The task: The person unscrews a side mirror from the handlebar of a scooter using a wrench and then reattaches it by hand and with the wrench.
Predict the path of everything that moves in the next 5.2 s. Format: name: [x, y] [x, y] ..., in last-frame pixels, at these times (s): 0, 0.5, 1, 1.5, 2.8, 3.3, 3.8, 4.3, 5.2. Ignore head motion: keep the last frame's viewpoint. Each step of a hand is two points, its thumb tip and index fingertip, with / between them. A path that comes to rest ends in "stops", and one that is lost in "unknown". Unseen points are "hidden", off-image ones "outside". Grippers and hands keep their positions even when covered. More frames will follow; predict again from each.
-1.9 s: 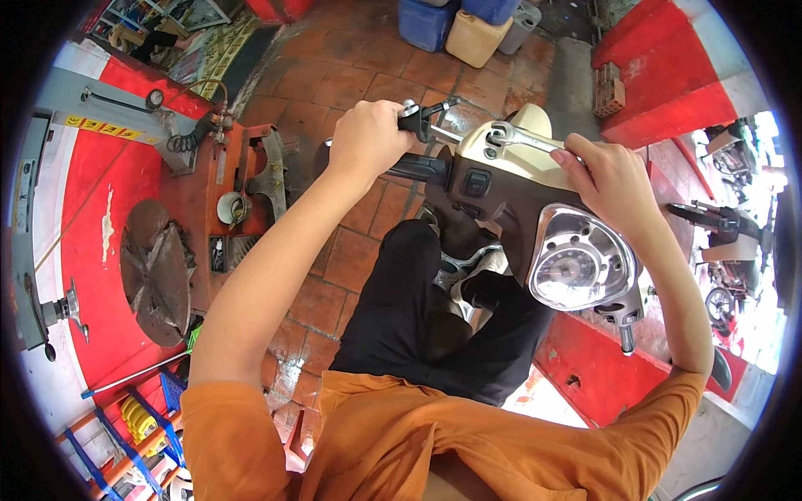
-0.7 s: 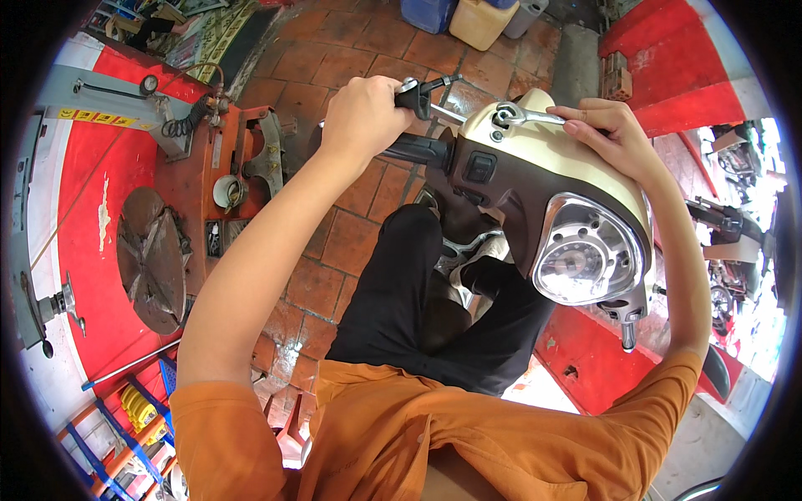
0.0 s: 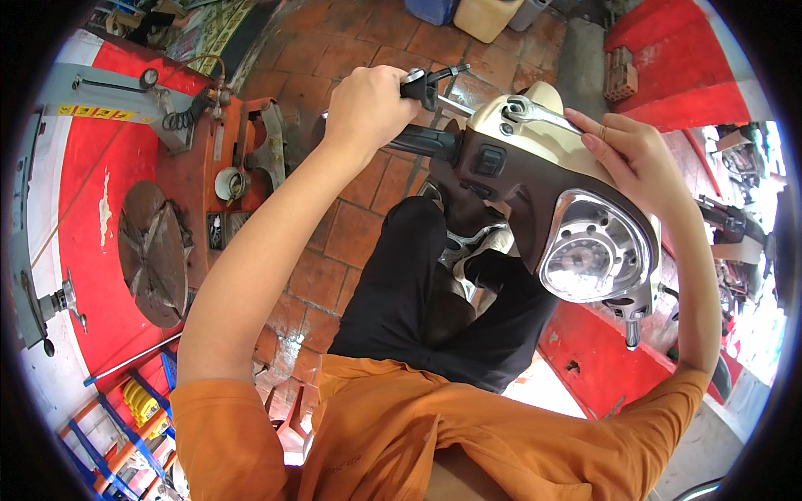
silver combination wrench: [559, 120] [556, 112] [561, 106] [561, 112] [557, 103] [564, 118] [565, 120] [563, 121] [558, 121]
right hand: [587, 142]/[567, 120] [577, 120]/[566, 116] [578, 105]/[580, 105] [579, 116]/[579, 112] [570, 113]/[579, 100] [579, 129]/[585, 131] [579, 131]/[578, 124] [583, 128]/[572, 113] [574, 126]/[575, 120]

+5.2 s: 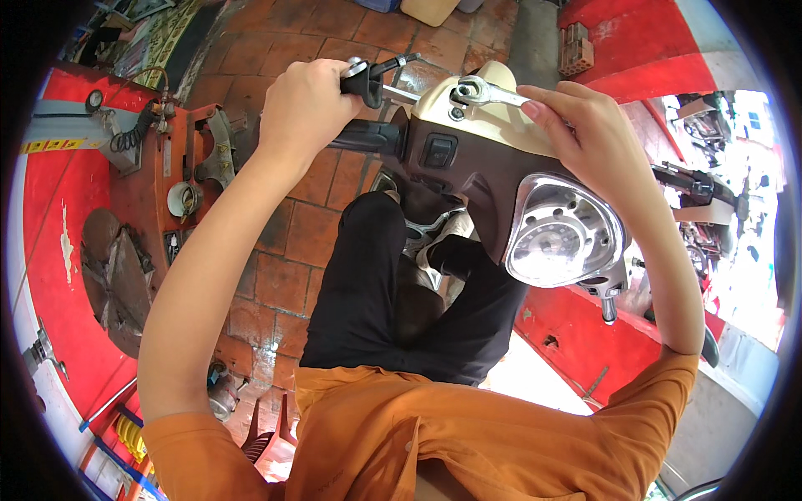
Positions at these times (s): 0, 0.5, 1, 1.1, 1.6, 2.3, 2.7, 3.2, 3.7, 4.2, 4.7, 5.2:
silver combination wrench: [518, 101] [518, 95] [516, 93] [517, 93] [521, 46] [511, 85] [506, 83] [506, 84] [510, 99] [506, 86] [506, 100] [510, 106]
black side mirror with stem: [358, 83] [363, 79] [363, 84] [364, 85] [369, 87] [362, 95] [355, 101] [355, 101] [354, 102] [354, 104] [348, 101] [354, 99]
metal mirror mount nut: [464, 91] [470, 89] [467, 88] [467, 88] [469, 94] [466, 100] [463, 108] [460, 107] [463, 104] [460, 105] [458, 102] [468, 100]
left hand: [355, 94]/[349, 82] [357, 93]/[353, 78] [357, 94]/[355, 80] [357, 94]/[357, 79] [362, 96]/[359, 79] [349, 101]/[350, 91] [348, 108]/[352, 93] [354, 95]/[348, 92] [348, 109]/[353, 91] [359, 87]/[343, 95] [342, 105]/[344, 92] [353, 93]/[343, 92]
right hand: [536, 105]/[536, 99] [529, 95]/[541, 105] [527, 111]/[547, 104] [528, 109]/[548, 103] [517, 62]/[537, 58] [518, 90]/[529, 83] [500, 95]/[529, 81] [504, 98]/[530, 86] [508, 106]/[544, 114] [505, 100]/[533, 87] [502, 109]/[546, 121] [504, 118]/[543, 124]

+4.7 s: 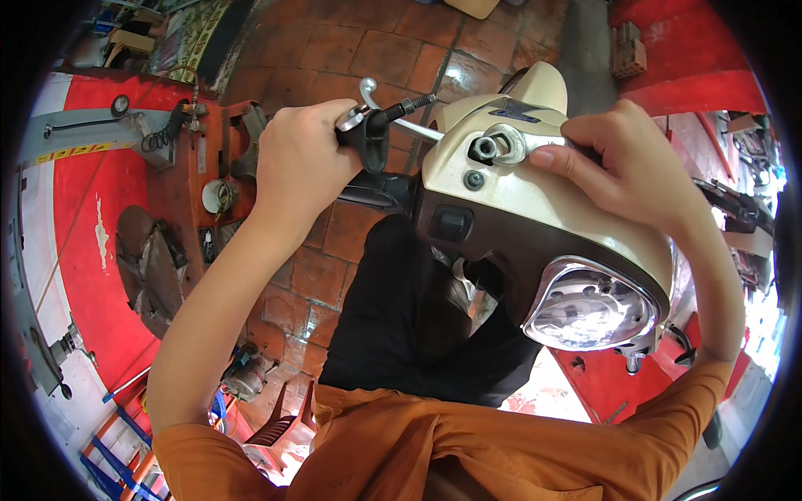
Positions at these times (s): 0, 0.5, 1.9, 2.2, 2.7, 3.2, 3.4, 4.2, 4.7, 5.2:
silver combination wrench: [546, 143] [550, 156] [617, 33] [768, 264] [464, 418] [385, 424] [389, 425] [324, 366] [323, 354] [324, 357]
black side mirror with stem: [361, 134] [368, 133] [379, 126] [366, 101] [179, 279] [326, 406] [338, 413] [342, 388] stops
metal mirror mount nut: [485, 148] [494, 154] [490, 151] [490, 151] [490, 151] [490, 151] [490, 151] hidden hidden [476, 103]
left hand: [355, 139]/[357, 124] [366, 125]/[355, 124] [370, 130]/[370, 117] [372, 110]/[365, 97] [131, 235]/[194, 245] [325, 389]/[344, 395] [345, 409]/[368, 394] [344, 369]/[346, 373] [339, 355]/[345, 362] [341, 358]/[347, 364]
right hand: [540, 159]/[594, 172] [539, 177]/[589, 180] outside/[636, 15] [766, 209]/[687, 245] [457, 415]/[458, 421] [396, 420]/[377, 408] [389, 427]/[369, 413] [474, 113]/[512, 111] [467, 116]/[475, 91] [482, 118]/[450, 87]

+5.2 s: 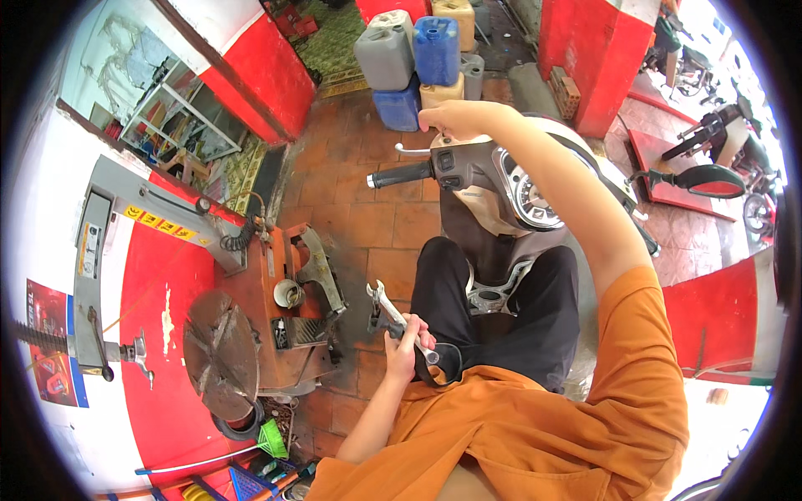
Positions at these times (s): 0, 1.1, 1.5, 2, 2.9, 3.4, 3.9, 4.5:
right hand: [447, 137]/[429, 129] [441, 127]/[459, 126] [440, 130]/[454, 128] [440, 124]/[455, 130] [437, 124]/[453, 131] [438, 128]/[451, 133] [438, 131]/[447, 129] [430, 129]/[430, 119]

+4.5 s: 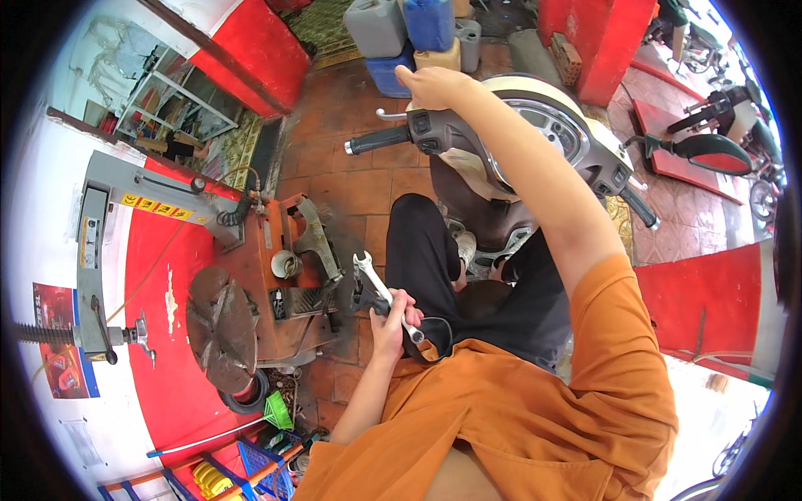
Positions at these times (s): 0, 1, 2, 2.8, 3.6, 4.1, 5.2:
right hand: [410, 92]/[410, 83] [425, 97]/[429, 91] [421, 99]/[433, 92] [422, 93]/[416, 91] [431, 99]/[421, 91] [417, 90]/[432, 90] [415, 85]/[433, 92]

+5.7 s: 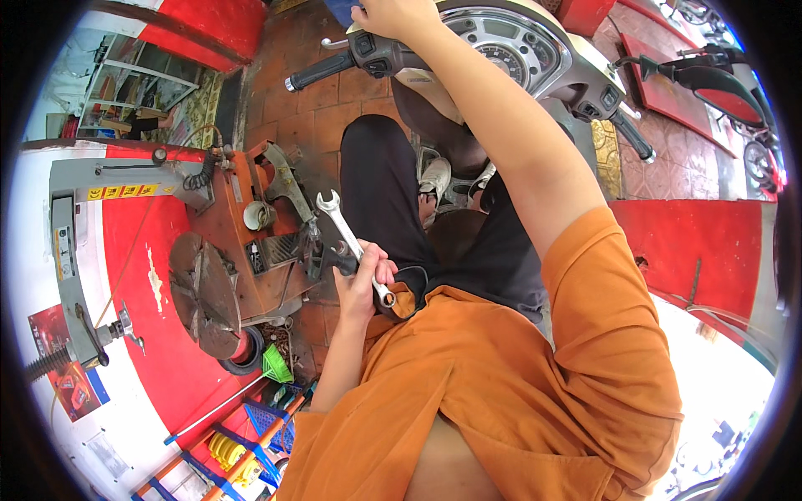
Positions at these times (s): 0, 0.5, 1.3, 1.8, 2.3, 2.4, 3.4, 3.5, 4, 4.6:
silver combination wrench: [356, 249] [354, 250] [355, 240] [357, 237] [359, 233] [361, 231] [360, 227] [358, 227] [366, 221] [361, 220]
black side mirror with stem: [380, 277] [379, 277] [377, 270] [378, 268] [381, 263] [383, 262] [380, 259] [379, 259] [385, 251] [382, 248]
left hand: [372, 245]/[378, 256] [368, 243]/[375, 255] [373, 238]/[380, 250] [371, 231]/[378, 245] [372, 227]/[381, 240] [374, 225]/[381, 238] [375, 222]/[382, 235] [374, 221]/[382, 235] [378, 215]/[386, 229] [374, 214]/[381, 227]
right hand: [359, 8]/[381, 13] [358, 8]/[380, 13] [359, 9]/[380, 9] [369, 20]/[379, 11] [367, 23]/[372, 16] [372, 22]/[374, 16] [378, 16]/[374, 9] [376, 14]/[364, 12] [362, 18]/[376, 7] [365, 23]/[374, 9]

